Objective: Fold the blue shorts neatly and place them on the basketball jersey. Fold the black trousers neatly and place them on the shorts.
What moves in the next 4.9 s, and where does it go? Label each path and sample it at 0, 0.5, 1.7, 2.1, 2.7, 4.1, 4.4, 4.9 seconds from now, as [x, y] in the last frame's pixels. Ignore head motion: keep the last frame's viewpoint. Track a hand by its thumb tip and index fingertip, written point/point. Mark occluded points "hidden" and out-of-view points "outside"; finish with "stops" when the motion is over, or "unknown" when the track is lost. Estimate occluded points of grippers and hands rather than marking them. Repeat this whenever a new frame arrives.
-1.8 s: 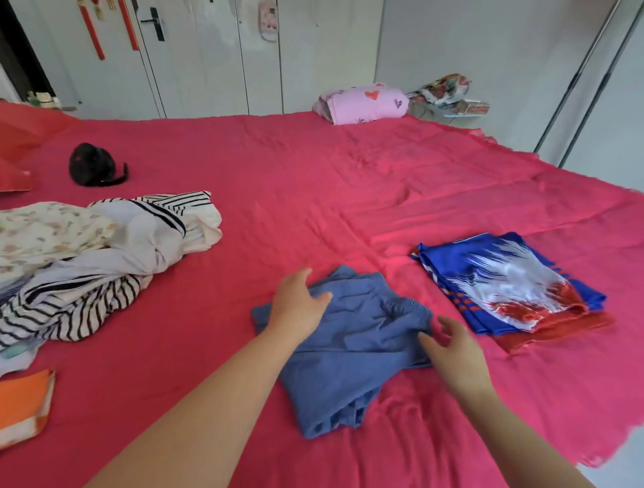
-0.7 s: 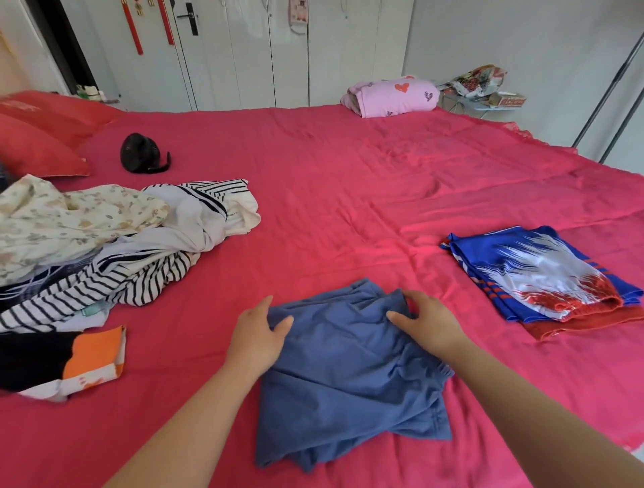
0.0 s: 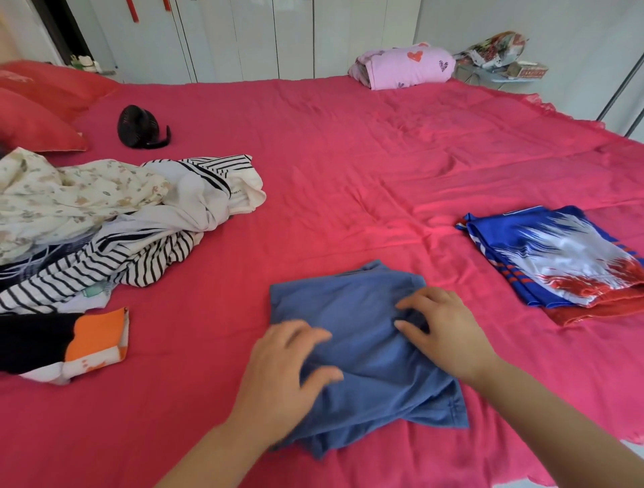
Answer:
blue shorts: [362, 352] [357, 357] [356, 361] [373, 332] [538, 269] [534, 274] [537, 269] [557, 260]
left hand: [337, 366]/[329, 332] [320, 472]/[311, 464] [307, 344]/[298, 320] [335, 306]/[333, 277] [533, 226]/[517, 199] [553, 273]/[520, 244] [562, 273]/[522, 241] [502, 259]/[487, 236]
right hand: [397, 324]/[396, 307] [420, 404]/[420, 410] [398, 350]/[404, 325] [440, 325]/[428, 309] outside/[629, 229] [566, 263]/[564, 246] [564, 263]/[561, 245] [532, 266]/[529, 248]

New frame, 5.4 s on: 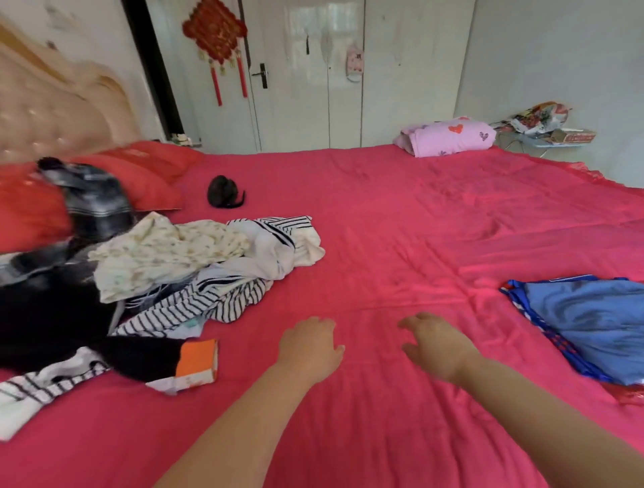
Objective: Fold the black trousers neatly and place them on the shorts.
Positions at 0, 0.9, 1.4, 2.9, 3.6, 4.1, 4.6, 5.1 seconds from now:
black trousers with orange cuffs: [60, 327] outside [75, 353] [329, 440] [336, 300] [373, 349] [366, 392] [369, 363]
left hand: [343, 339]/[334, 318] [148, 326]/[150, 339] [258, 241]/[266, 258] [279, 447]/[273, 416] [278, 316]/[289, 269] [246, 390]/[277, 370] [270, 343]/[277, 337] [279, 348]/[271, 341]
right hand: [402, 341]/[395, 319] [213, 375]/[219, 335] [254, 314]/[249, 303] [432, 394]/[422, 381] [463, 307]/[457, 267] [523, 383]/[483, 381] [439, 334]/[433, 335] [402, 302]/[388, 280]

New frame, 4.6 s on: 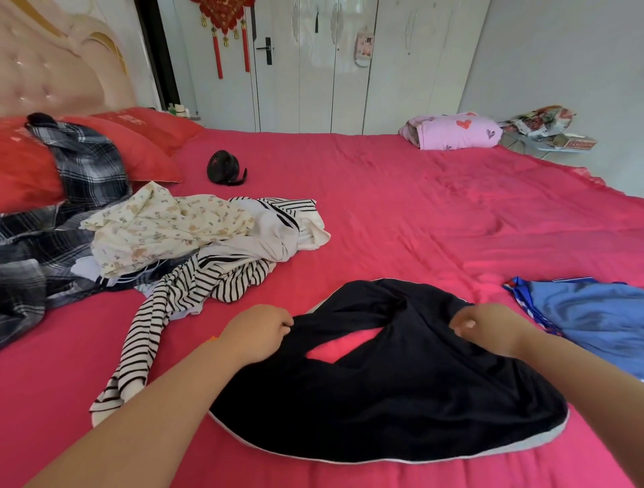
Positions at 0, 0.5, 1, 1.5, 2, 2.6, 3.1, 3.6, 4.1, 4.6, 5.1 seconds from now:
black trousers with orange cuffs: [392, 377] [390, 360] [400, 357] [399, 358] [398, 348] [387, 359] [391, 368] [399, 369] [403, 343] [404, 346] [375, 380]
left hand: [289, 323]/[294, 318] [292, 329]/[283, 321] [243, 320]/[252, 306] [257, 284]/[260, 278] [260, 286]/[254, 259] [218, 355]/[213, 331] [257, 369]/[255, 333] [321, 348]/[315, 323] [297, 278]/[295, 273] [273, 271]/[272, 267] [250, 348]/[240, 345]
right hand: [459, 326]/[451, 327] [416, 292]/[402, 269] [445, 280]/[448, 262] [435, 275]/[428, 256] [436, 283]/[436, 261] [381, 444]/[371, 393] [472, 365]/[461, 348] [491, 345]/[482, 330] [455, 301]/[450, 290] [487, 289]/[483, 282] [547, 356]/[531, 338]

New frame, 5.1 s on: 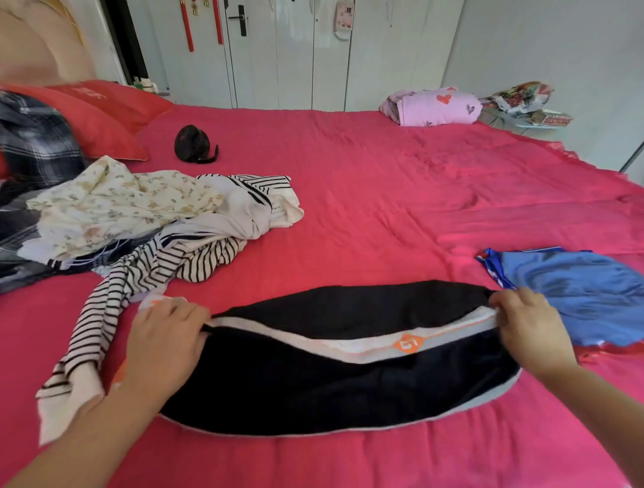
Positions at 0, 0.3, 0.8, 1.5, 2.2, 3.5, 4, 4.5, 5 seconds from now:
black trousers with orange cuffs: [342, 357] [335, 366] [330, 367] [326, 365] [322, 374] [317, 364] [329, 372] [340, 361] [336, 369]
left hand: [207, 331]/[199, 328] [188, 411]/[195, 379] [159, 418]/[168, 404] [150, 389]/[168, 381] [147, 392]/[166, 379] [222, 339]/[223, 305] [327, 357]/[325, 317] [435, 356]/[438, 329] [444, 352]/[439, 338]
right hand: [515, 326]/[501, 309] [449, 384]/[426, 358] [371, 361]/[355, 355] [365, 362]/[357, 364] [393, 375]/[366, 372] [314, 339]/[310, 310] [385, 341]/[380, 315] [508, 314]/[484, 297] [521, 331]/[515, 335]

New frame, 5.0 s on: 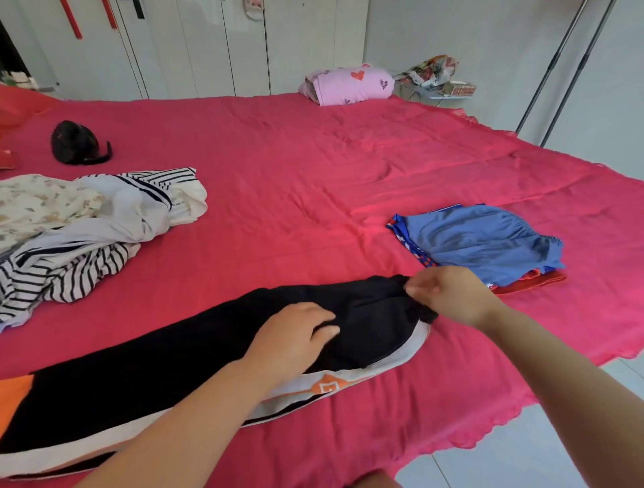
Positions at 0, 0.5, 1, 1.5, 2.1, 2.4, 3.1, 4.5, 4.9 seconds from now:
black trousers with orange cuffs: [231, 362] [235, 355] [233, 362] [231, 363] [171, 375] [163, 380] [174, 376] [16, 408] [27, 411]
left hand: [338, 321]/[337, 308] [302, 281]/[290, 284] [336, 321]/[327, 291] [320, 334]/[305, 303] [238, 303]/[231, 280] [139, 320]/[142, 315] [197, 369]/[194, 333] [32, 400]/[37, 354] [12, 392]/[6, 345]
right hand: [411, 286]/[408, 291] [392, 267]/[391, 268] [353, 311]/[346, 287] [394, 307]/[421, 302] [273, 258]/[307, 239] [204, 340]/[204, 317] [286, 346]/[298, 320] [31, 405]/[38, 356] [79, 379]/[106, 337]

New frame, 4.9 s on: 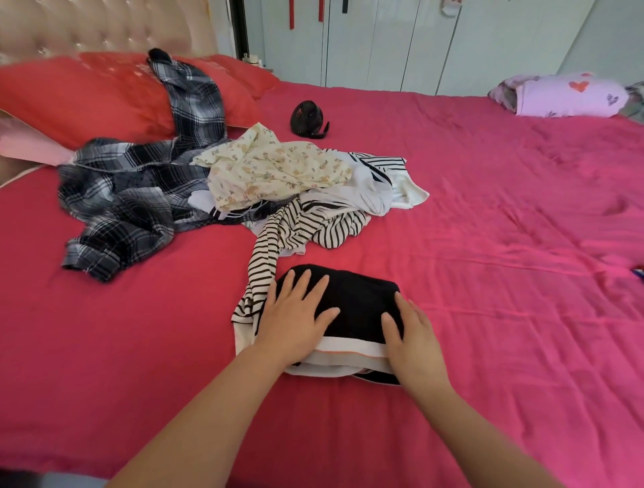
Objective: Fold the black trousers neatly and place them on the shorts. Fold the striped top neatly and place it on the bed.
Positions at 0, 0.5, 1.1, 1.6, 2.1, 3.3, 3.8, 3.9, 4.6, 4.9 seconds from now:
black trousers with orange cuffs: [337, 322] [397, 340] [423, 350] [441, 360] outside outside outside outside outside hidden
left hand: [332, 305]/[324, 269] [377, 328]/[368, 293] [376, 316]/[346, 318] [388, 330]/[362, 294] [570, 340]/[528, 300] outside outside outside [496, 278]/[480, 256] [335, 262]/[321, 241]
right hand: [382, 315]/[392, 289] [432, 337]/[443, 319] [439, 348]/[477, 322] [455, 351]/[492, 318] outside outside outside outside [541, 304]/[533, 284] [423, 291]/[420, 273]

